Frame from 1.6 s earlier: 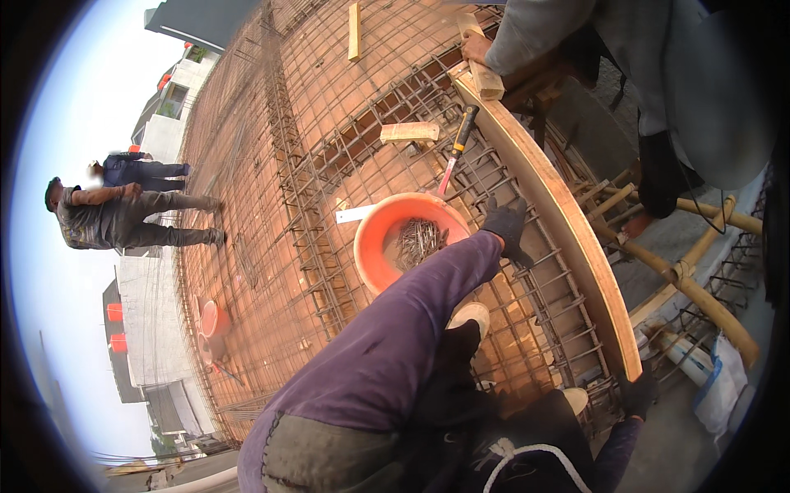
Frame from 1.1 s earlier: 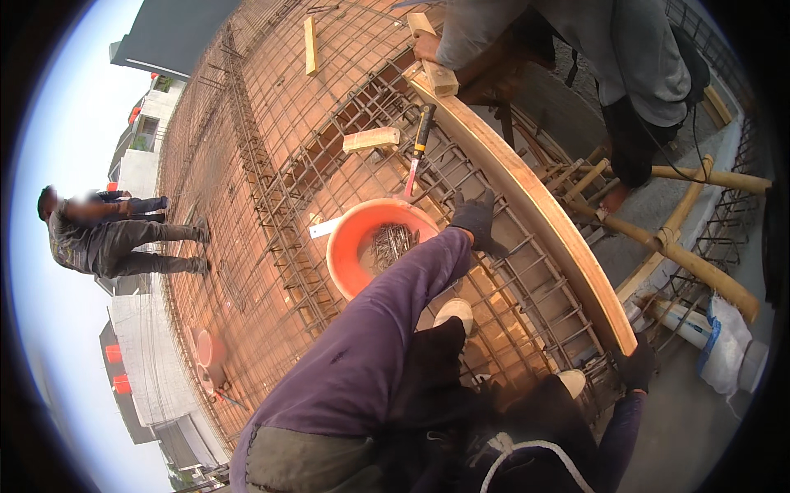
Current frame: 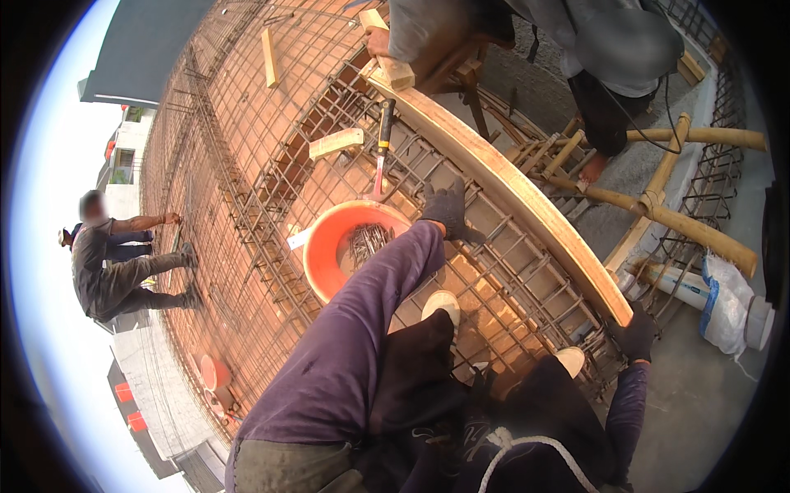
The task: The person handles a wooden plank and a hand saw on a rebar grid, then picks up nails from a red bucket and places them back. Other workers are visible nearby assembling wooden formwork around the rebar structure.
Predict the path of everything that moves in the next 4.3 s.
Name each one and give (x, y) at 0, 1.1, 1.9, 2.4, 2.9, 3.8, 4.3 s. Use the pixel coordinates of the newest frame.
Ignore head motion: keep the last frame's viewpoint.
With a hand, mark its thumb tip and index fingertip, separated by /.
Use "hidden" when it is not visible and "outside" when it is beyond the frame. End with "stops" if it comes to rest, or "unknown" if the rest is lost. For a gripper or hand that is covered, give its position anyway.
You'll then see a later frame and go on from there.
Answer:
left hand: (483, 241)/(453, 176) (450, 219)/(440, 196) (447, 222)/(440, 206) stops

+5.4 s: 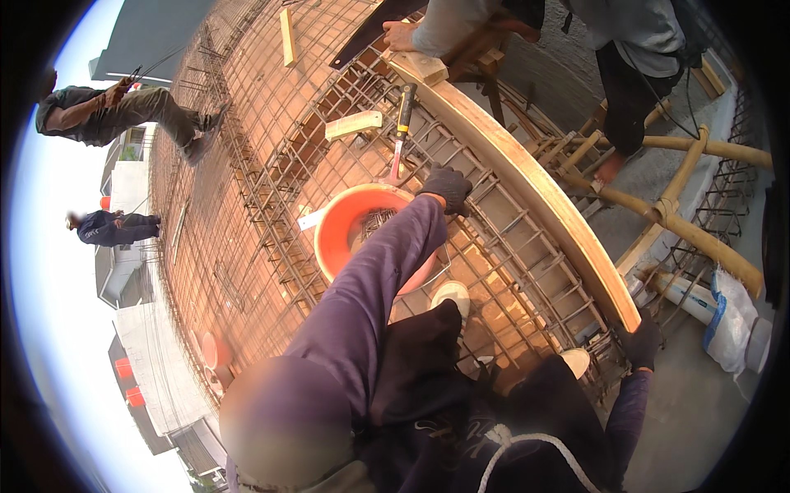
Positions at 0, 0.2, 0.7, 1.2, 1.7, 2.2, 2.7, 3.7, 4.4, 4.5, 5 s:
claw hammer with black and yellow grip: (401, 134) (401, 134) (401, 134) (401, 134) (401, 134) (401, 134) (401, 134) (401, 134) (387, 141) (384, 143) (379, 146)
left hand: (466, 213)/(461, 196) (465, 216)/(461, 198) (466, 211)/(462, 195) (466, 212)/(462, 194) (465, 212)/(461, 193) (464, 210)/(457, 193) (462, 210)/(457, 193) (444, 163)/(430, 150) (398, 150)/(387, 153) (395, 147)/(385, 152) (387, 165)/(384, 156)

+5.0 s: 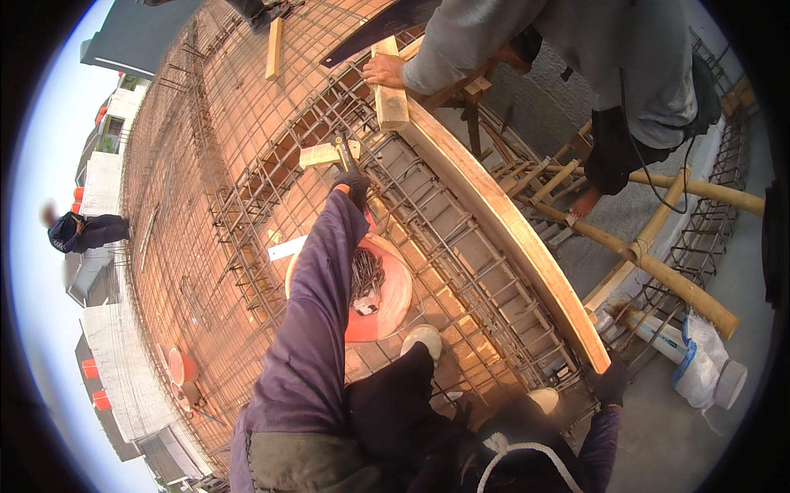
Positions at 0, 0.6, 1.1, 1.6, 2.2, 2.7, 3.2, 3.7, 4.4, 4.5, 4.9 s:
claw hammer with black and yellow grip: (354, 180) (359, 159) (334, 193) (368, 208) (368, 207) (369, 219) stops
left hand: (361, 198)/(358, 188) (367, 183)/(367, 173) (345, 212)/(336, 192) (363, 222)/(366, 211) (355, 213)/(356, 191) (358, 161)/(328, 150) (405, 115)/(389, 133) (407, 103)/(385, 117) stops
right hand: (588, 365)/(606, 353) (592, 365)/(610, 351) (592, 367)/(610, 351) (589, 367)/(610, 348) (587, 367)/(606, 352) (589, 367)/(608, 350) (577, 325)/(595, 302) (497, 224)/(518, 198) (494, 228)/(511, 206) stops

